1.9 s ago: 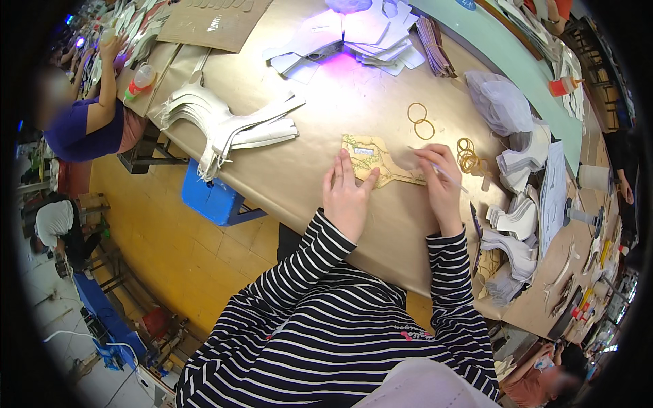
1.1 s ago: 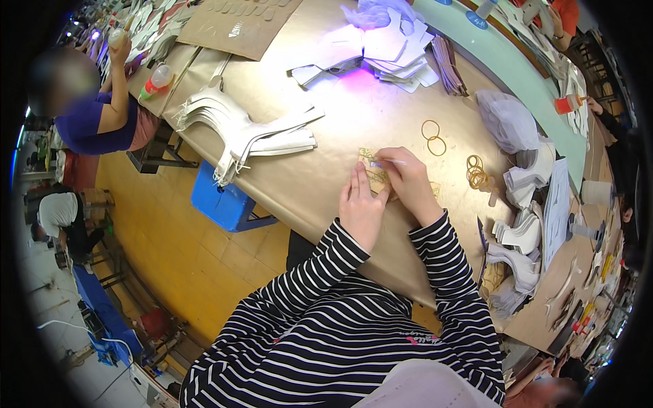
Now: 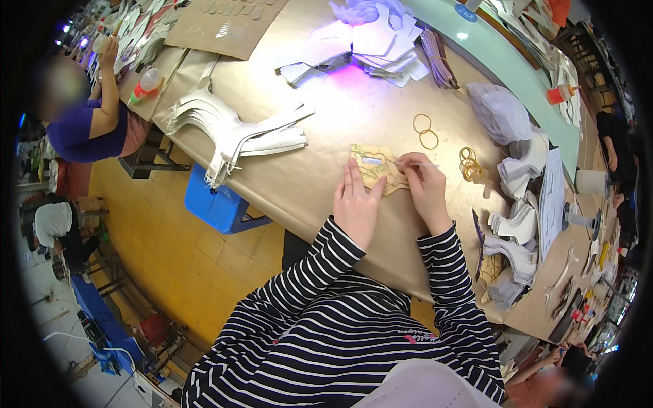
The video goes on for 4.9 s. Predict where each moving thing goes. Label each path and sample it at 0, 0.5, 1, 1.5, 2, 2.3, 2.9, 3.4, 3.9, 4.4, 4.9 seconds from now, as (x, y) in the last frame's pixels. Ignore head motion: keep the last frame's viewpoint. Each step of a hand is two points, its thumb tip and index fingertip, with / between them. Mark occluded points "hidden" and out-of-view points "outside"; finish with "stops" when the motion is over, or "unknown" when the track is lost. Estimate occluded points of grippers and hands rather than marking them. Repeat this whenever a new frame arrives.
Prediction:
thin white marking pen: (417, 164) (411, 172) (420, 179) (416, 184) (376, 150) (374, 158) (377, 177) (428, 177) (403, 184) (406, 187) (438, 183)
left hand: (370, 193)/(381, 176) (369, 192)/(380, 176) (370, 192)/(381, 175) (375, 192)/(380, 177) (372, 198)/(373, 184) (372, 200)/(372, 186) (371, 200)/(371, 187) (376, 195)/(381, 177) stops
right hand: (407, 165)/(404, 161) (402, 172)/(399, 166) (405, 180)/(402, 175) (406, 185)/(404, 181) (367, 159)/(364, 153) (366, 162)/(363, 154) (370, 181)/(368, 174) (408, 181)/(408, 176) (390, 192)/(390, 187) (397, 191)/(395, 187) (419, 183)/(418, 180)

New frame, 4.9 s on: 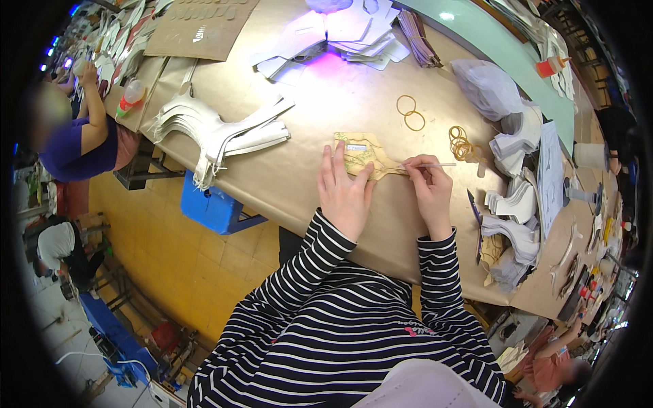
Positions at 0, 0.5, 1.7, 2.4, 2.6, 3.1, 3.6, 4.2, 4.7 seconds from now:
yellow pattern template: (371, 156) (371, 156) (371, 156) (378, 162) (379, 155) (438, 118) (374, 157) (367, 161) (367, 161)
thin white marking pen: (428, 165) (418, 170) (437, 177) (420, 200) (414, 194) (457, 178) (416, 188) (480, 174) hidden
single white fabric piece: hidden hidden hidden (375, 176) (350, 165) (333, 72) (363, 50) hidden hidden
left hand: (370, 182)/(369, 164) (369, 181)/(369, 164) (365, 184)/(388, 161) (363, 178)/(372, 149) (345, 154)/(328, 121) (305, 67)/(301, 66) (351, 77)/(352, 67) (343, 126)/(347, 119) (339, 102)/(341, 89)
right hand: (409, 167)/(407, 164) (406, 170)/(403, 167) (425, 175)/(422, 171) (420, 177)/(418, 167) (420, 183)/(420, 179) (447, 168)/(454, 171) (414, 183)/(417, 180) (472, 165)/(488, 157) (426, 176)/(424, 172)

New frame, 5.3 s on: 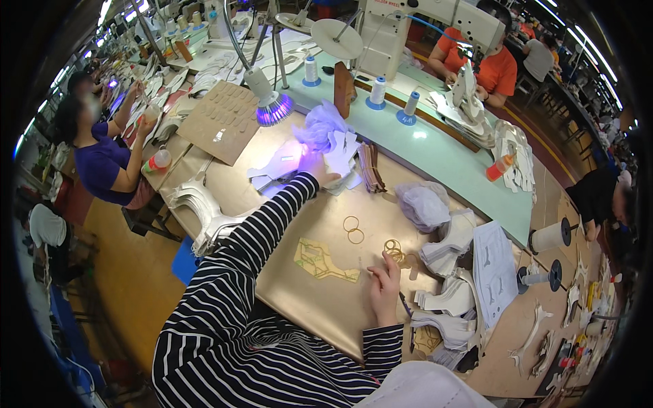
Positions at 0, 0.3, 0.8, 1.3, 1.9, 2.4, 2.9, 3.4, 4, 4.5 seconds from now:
thick stack of white fabric pieces: (338, 158) (339, 165) (328, 182) (312, 207) (303, 211) (308, 222) (328, 198) (325, 213) (308, 212) (286, 213)
smaller stack of white fabric pieces: (279, 166) (279, 166) (279, 166) (279, 166) (279, 166) (304, 169) (303, 178) (289, 202) (303, 203) hidden
left hand: (339, 178)/(317, 153) (340, 182)/(321, 164) (315, 205)/(312, 182) (297, 215)/(298, 200) (282, 187)/(282, 164) (304, 179)/(294, 167) (309, 192)/(296, 181) (289, 202)/(289, 194) (301, 233)/(295, 198) (282, 223)/(287, 203)
right hand: (375, 276)/(371, 270) (371, 278)/(367, 272) (354, 251)/(357, 245) (380, 244)/(382, 239) (317, 223)/(311, 200) (331, 237)/(324, 213) (322, 213)/(342, 199) (319, 223)/(327, 208) (328, 199)/(350, 181) (348, 220)/(369, 200)

